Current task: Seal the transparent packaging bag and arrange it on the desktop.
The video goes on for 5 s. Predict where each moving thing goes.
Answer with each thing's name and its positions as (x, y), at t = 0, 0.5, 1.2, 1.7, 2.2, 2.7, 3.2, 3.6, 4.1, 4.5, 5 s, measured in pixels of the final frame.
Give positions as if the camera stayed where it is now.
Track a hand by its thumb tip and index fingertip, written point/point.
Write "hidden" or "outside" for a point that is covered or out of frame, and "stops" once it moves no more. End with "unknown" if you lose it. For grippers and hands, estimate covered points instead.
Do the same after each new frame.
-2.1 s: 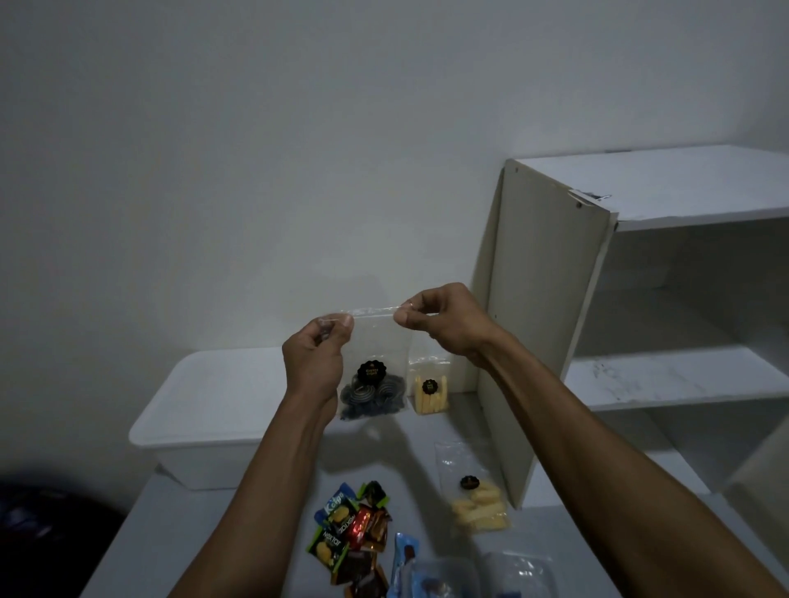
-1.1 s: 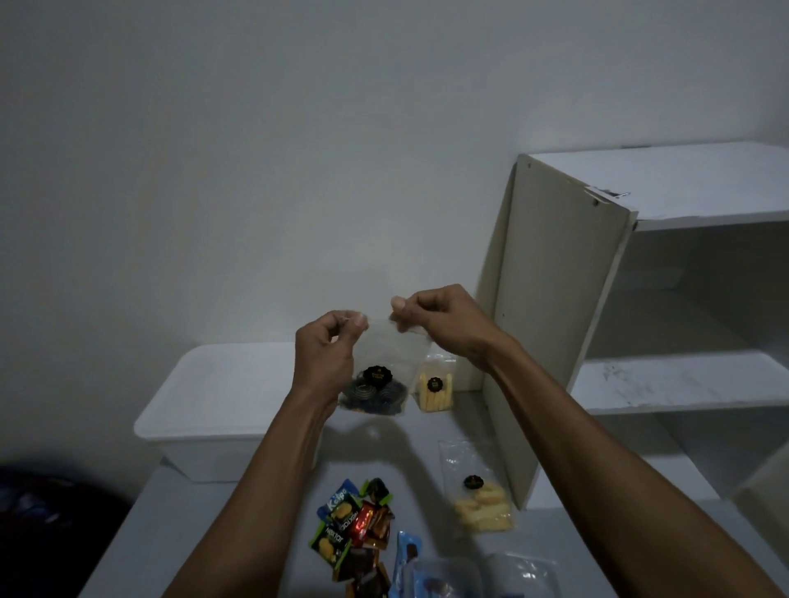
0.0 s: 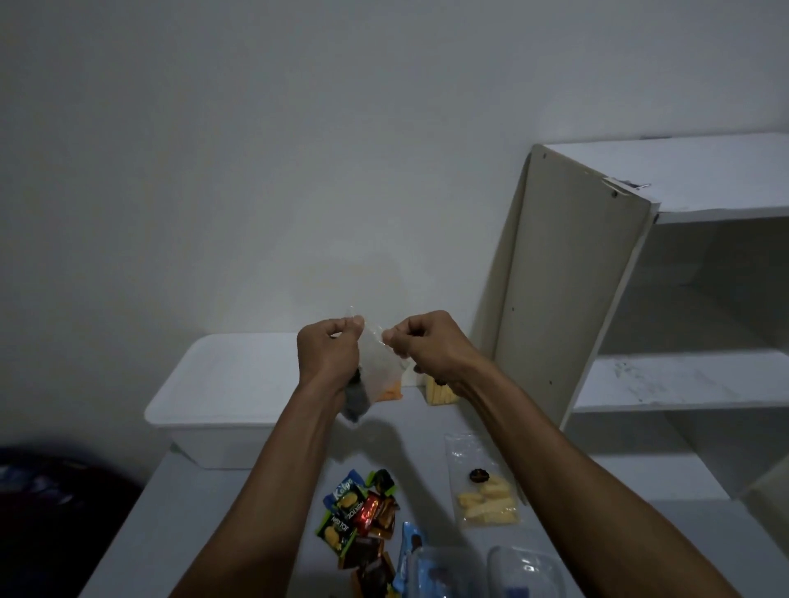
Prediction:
clear zip bag of dark snacks: (367, 370) (382, 377) (371, 396) (379, 389) (390, 404) (382, 384) (382, 380) stops
clear zip bag of yellow snack pieces: (482, 481) (482, 481) (482, 481) (482, 481) (482, 481) (482, 481) (482, 481) (482, 481) (461, 426) (453, 415) (387, 359)
left hand: (361, 316)/(362, 320) (370, 337)/(370, 343) (351, 337)/(351, 347) (337, 347)/(339, 346) (362, 370)/(363, 369) (359, 357)/(360, 359) (362, 351)/(359, 353) (378, 370)/(378, 377) (457, 454)/(451, 457) (443, 442)/(444, 444) (393, 389)/(395, 389)
right hand: (385, 332)/(389, 346) (383, 340)/(385, 358) (383, 353)/(382, 357) (413, 347)/(410, 352) (418, 368)/(417, 375) (400, 359)/(401, 362) (397, 352)/(402, 352) (426, 382)/(437, 379) (479, 458)/(480, 439) (469, 436)/(490, 426) (440, 388)/(440, 391)

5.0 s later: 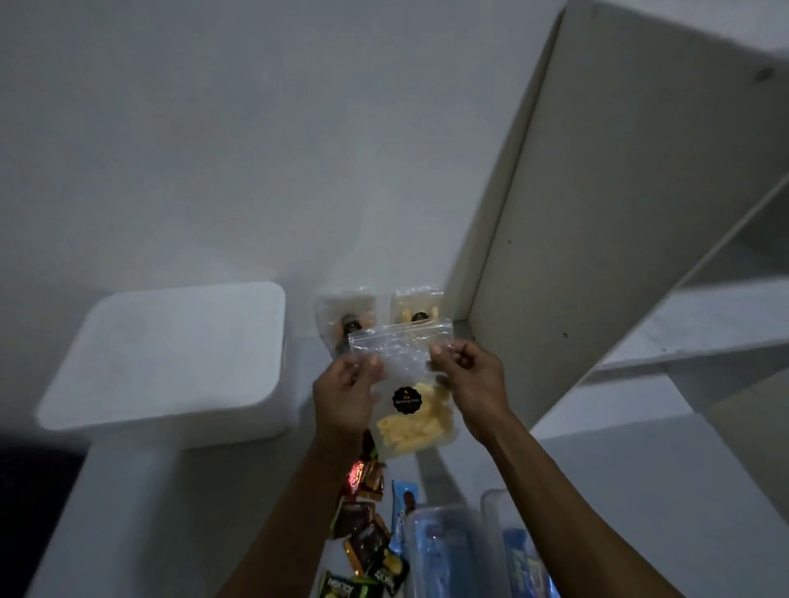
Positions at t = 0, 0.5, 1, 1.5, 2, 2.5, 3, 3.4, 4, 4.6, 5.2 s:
clear zip bag of yellow snack pieces: (407, 392) (379, 417) (438, 405) (433, 394) (417, 391) (418, 393) (417, 381) (411, 381) (414, 369) (407, 391) (393, 385)
left hand: (377, 359)/(379, 358) (335, 345)/(340, 347) (387, 321)/(397, 323) (391, 310)/(397, 310) (387, 311)/(389, 309) (405, 320)/(400, 314) (390, 308)/(382, 305) (384, 308)/(377, 304) (362, 302)/(356, 298) (382, 298)/(369, 294) (368, 323)/(374, 354)
right hand: (434, 350)/(434, 352) (418, 352)/(427, 342) (403, 313)/(412, 314) (415, 304)/(425, 311) (412, 311)/(419, 313) (423, 309)/(432, 315) (448, 294)/(454, 301) (450, 295)/(456, 301) (446, 291)/(454, 299) (414, 317)/(427, 328) (399, 335)/(405, 359)

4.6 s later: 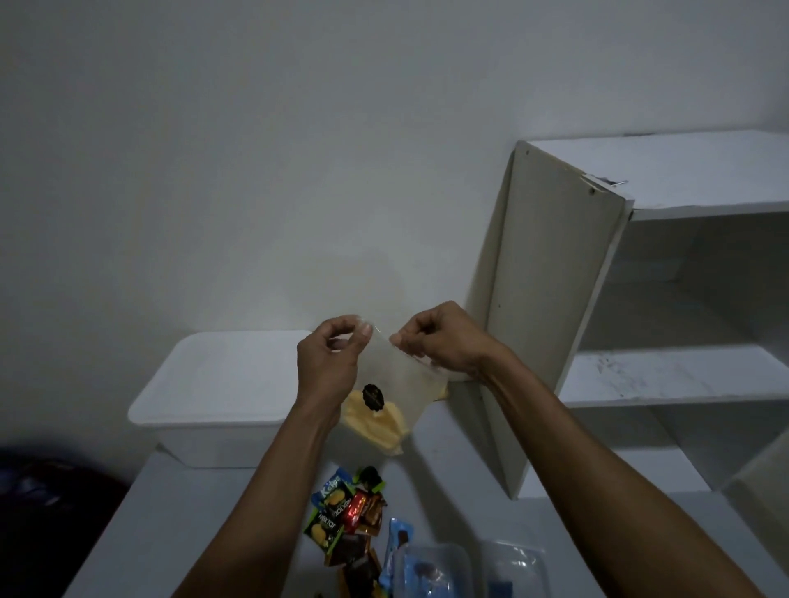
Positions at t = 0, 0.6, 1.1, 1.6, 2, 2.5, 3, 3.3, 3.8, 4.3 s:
clear zip bag of yellow snack pieces: (385, 390) (378, 391) (365, 396) (333, 428) (367, 437) (426, 382) (436, 384) stops
left hand: (371, 323)/(365, 322) (364, 344)/(367, 366) (359, 373)/(364, 381) (305, 378)/(303, 373) (334, 390)/(340, 391) (400, 356)/(397, 352) (412, 358)/(411, 356) (413, 355)/(406, 356) (413, 353)/(403, 354) (361, 402)/(358, 398)
right hand: (392, 337)/(403, 347) (384, 353)/(388, 370) (372, 373)/(369, 385) (359, 404)/(359, 421) (402, 411)/(406, 413) (458, 355)/(456, 360) (461, 357)/(461, 358) (455, 358)/(461, 354) (454, 360)/(464, 354) (397, 410)/(394, 402)

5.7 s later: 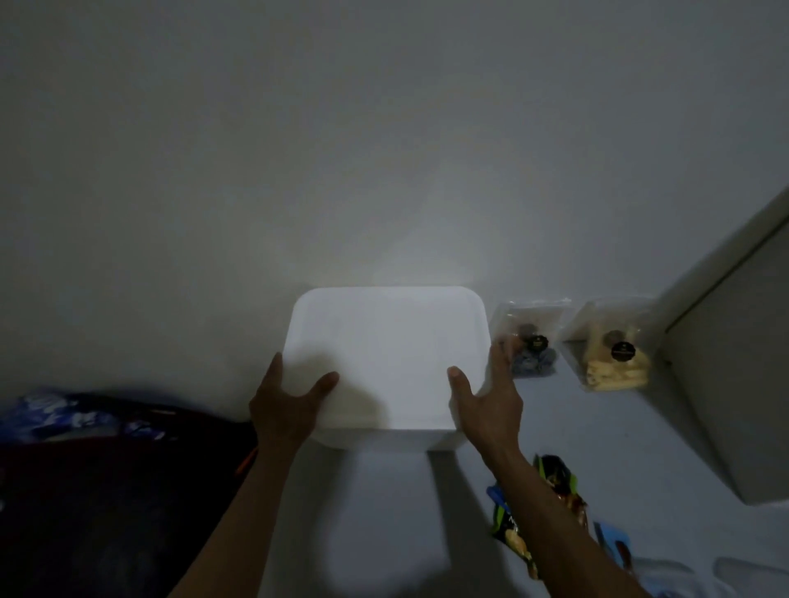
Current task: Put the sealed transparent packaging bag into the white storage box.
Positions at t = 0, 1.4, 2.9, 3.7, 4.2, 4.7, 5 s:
clear zip bag of dark snacks: (533, 342) (533, 342) (533, 342) (533, 342) (542, 345) (552, 352) (565, 353)
clear zip bag of yellow snack pieces: (619, 348) (619, 348) (619, 348) (619, 348) (615, 351) (619, 359) (635, 360)
white storage box lid: (388, 358) outside (340, 542) stops
left hand: (334, 375)/(280, 356) outside (577, 567)/(556, 541) (539, 319)/(499, 310) (535, 322)/(517, 310) (536, 330)/(535, 331) (561, 339)/(558, 340)
right hand: (456, 370)/(500, 346) outside (671, 585)/(672, 578) (675, 319)/(688, 294) (649, 325)/(669, 301) (661, 331)/(663, 325) (679, 334)/(690, 339)

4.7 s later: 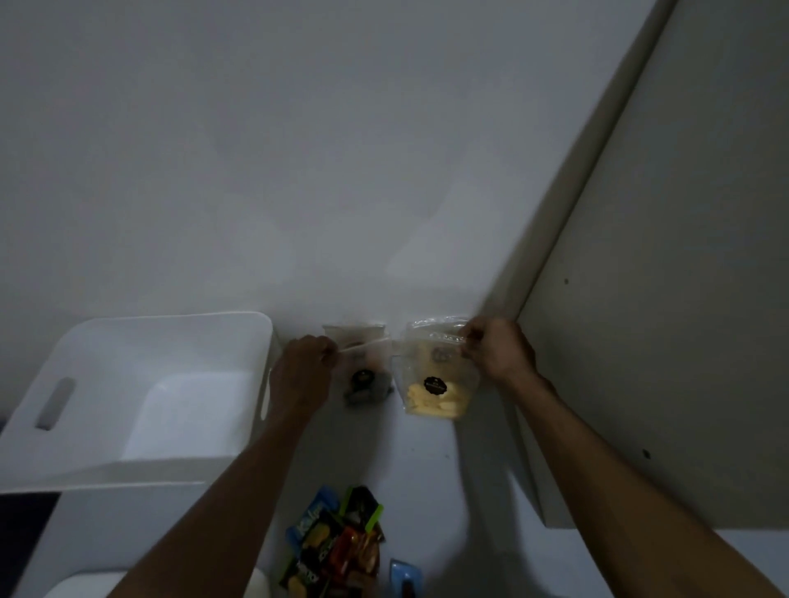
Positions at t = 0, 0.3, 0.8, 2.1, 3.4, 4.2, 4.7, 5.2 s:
clear zip bag of dark snacks: (364, 375) (363, 379) (267, 367) (229, 355) (233, 364) (233, 364) (233, 364) hidden
clear zip bag of yellow snack pieces: (435, 379) (438, 383) (369, 356) (240, 380) (240, 389) stops
small clear zip bag of yellow sticks: (440, 346) (440, 346) (440, 346) (440, 346) (440, 346) (433, 362) (436, 348) (111, 450)
small clear zip bag of orange snacks: (357, 339) (357, 339) (357, 339) (357, 339) (357, 339) (369, 361) (354, 350) (138, 382)
left hand: (334, 354)/(336, 355) (342, 368)/(344, 368) (210, 325)/(209, 325) (205, 329)/(206, 329) (345, 354)/(317, 349) (351, 345)/(349, 345) (320, 318)/(322, 320) (67, 343)/(75, 342)
right hand: (462, 351)/(461, 346) (467, 358)/(471, 365) (399, 298)/(404, 303) (234, 343)/(242, 337) (454, 350)/(478, 337) (455, 347)/(444, 348) (451, 315)/(450, 314) (118, 384)/(123, 375)

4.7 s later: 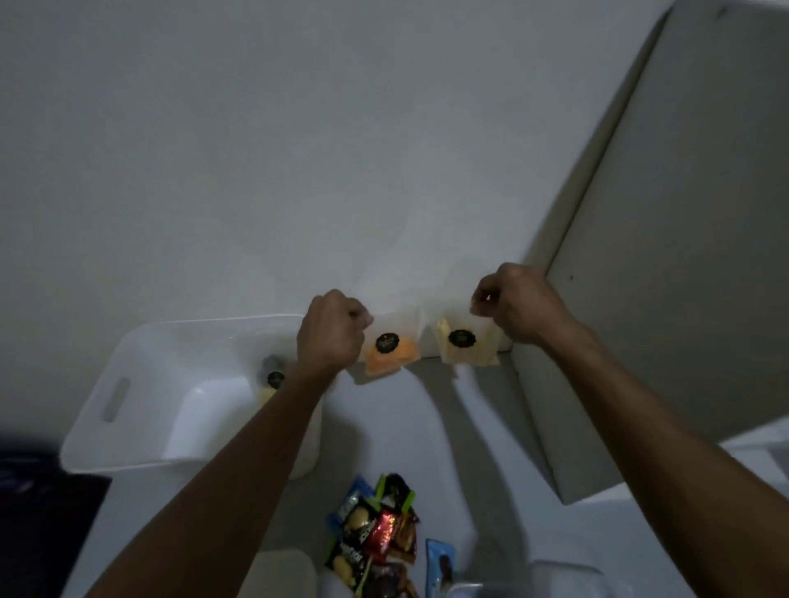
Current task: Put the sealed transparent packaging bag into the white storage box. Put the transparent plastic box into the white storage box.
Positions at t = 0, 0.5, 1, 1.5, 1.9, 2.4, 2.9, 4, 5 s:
small clear zip bag of yellow sticks: (464, 335) (227, 400) (223, 428) (260, 415) (260, 419) (260, 419) (260, 419) hidden hidden
small clear zip bag of orange snacks: (388, 343) (205, 368) (226, 386) (261, 378) (258, 392) hidden hidden hidden hidden
clear plastic box with blue and red snack bars: (570, 582) (570, 582) (570, 582) (570, 582) (570, 582) (570, 582) (570, 582) outside outside
left hand: (363, 312)/(363, 314) (171, 324)/(174, 324) (205, 368)/(204, 364) (246, 370)/(245, 367) (243, 362)/(244, 356) (210, 396)/(210, 381) outside/(402, 557) outside outside
right hand: (476, 306)/(475, 305) (239, 343)/(242, 337) (231, 403)/(239, 395) (265, 390)/(277, 391) (270, 384)/(279, 369) (274, 422)/(296, 392) outside outside outside

